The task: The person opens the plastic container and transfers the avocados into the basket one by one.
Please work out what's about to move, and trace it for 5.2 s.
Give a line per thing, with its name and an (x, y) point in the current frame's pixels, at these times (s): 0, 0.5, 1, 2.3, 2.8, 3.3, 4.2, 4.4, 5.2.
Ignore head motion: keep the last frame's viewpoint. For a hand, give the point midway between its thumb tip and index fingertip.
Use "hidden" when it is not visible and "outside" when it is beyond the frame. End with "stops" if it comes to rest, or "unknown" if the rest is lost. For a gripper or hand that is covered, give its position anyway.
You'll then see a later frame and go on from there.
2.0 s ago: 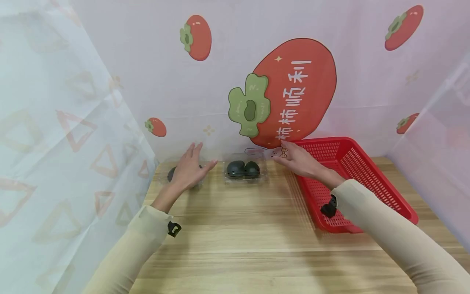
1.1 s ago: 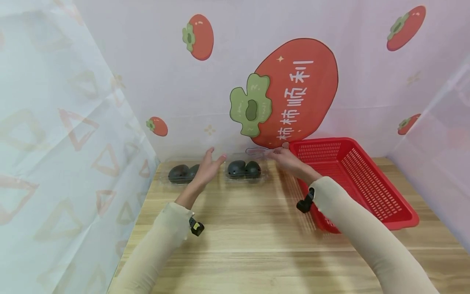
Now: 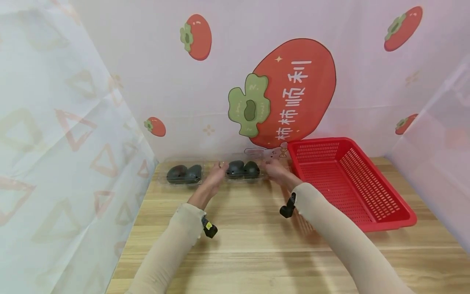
clear plastic clamshell container: (244, 169) (243, 169) (244, 170) (244, 185) (244, 188) (244, 190) (246, 190) (247, 190) (243, 188)
dark green avocado: (251, 170) (251, 170) (252, 172) (253, 186) (254, 189) (253, 191) (252, 184) stops
dark green avocado: (236, 169) (235, 169) (235, 171) (235, 184) (235, 188) stops
left hand: (223, 163) (225, 167) (227, 171) (224, 184) (225, 188) (222, 190) (239, 180) (248, 181) (265, 199)
right hand: (261, 164) (261, 165) (261, 169) (265, 181) (265, 185) (265, 188) (275, 192) (275, 192) (271, 205)

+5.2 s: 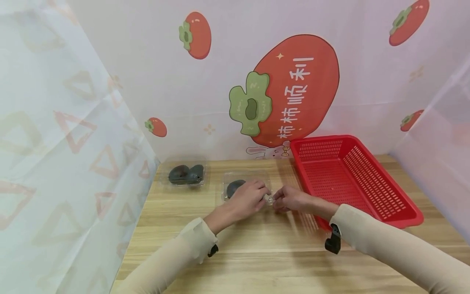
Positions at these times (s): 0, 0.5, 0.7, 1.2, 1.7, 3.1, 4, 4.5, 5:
left hand: (268, 199) (270, 203) (271, 203) (270, 202) (269, 202) (271, 201) (267, 196) (239, 185) (219, 186)
right hand: (274, 205) (273, 208) (273, 207) (273, 208) (272, 208) (272, 208) (273, 207) (279, 189) (269, 184)

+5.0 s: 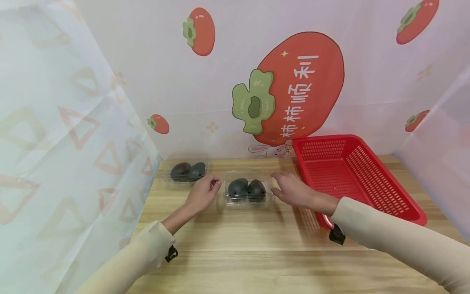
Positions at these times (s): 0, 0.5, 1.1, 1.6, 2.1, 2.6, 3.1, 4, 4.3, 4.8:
left hand: (221, 184) (218, 198) (223, 207) stops
right hand: (271, 183) (254, 187) (237, 198) (230, 203) (229, 206) (228, 205) (228, 204) (227, 206) (226, 206) (230, 199)

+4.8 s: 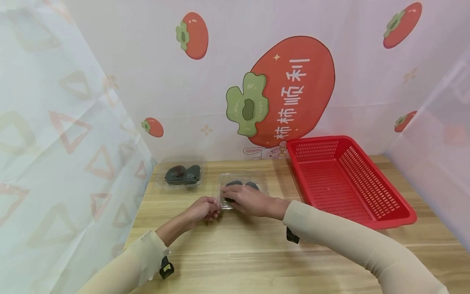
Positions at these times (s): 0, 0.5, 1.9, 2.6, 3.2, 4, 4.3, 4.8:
left hand: (220, 210) (220, 212) (217, 215) (222, 197) unknown
right hand: (225, 201) (233, 200) (244, 185) (245, 170) (245, 158) (250, 147) (251, 143) (256, 148)

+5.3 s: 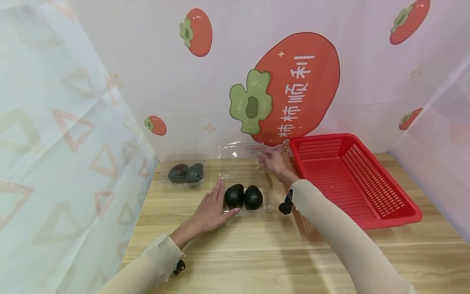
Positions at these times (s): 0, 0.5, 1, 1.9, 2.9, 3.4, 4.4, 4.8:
right hand: (261, 154) (262, 161) (262, 163) (262, 167) (260, 162) (257, 165) (253, 183) (250, 191)

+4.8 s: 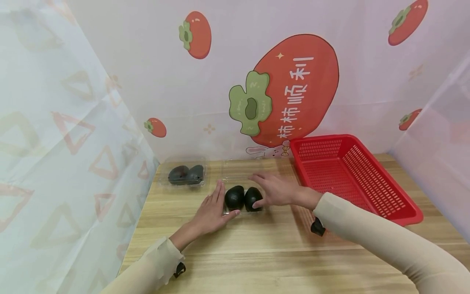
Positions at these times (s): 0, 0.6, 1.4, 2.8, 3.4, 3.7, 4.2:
right hand: (250, 192) (249, 197) (248, 200) stops

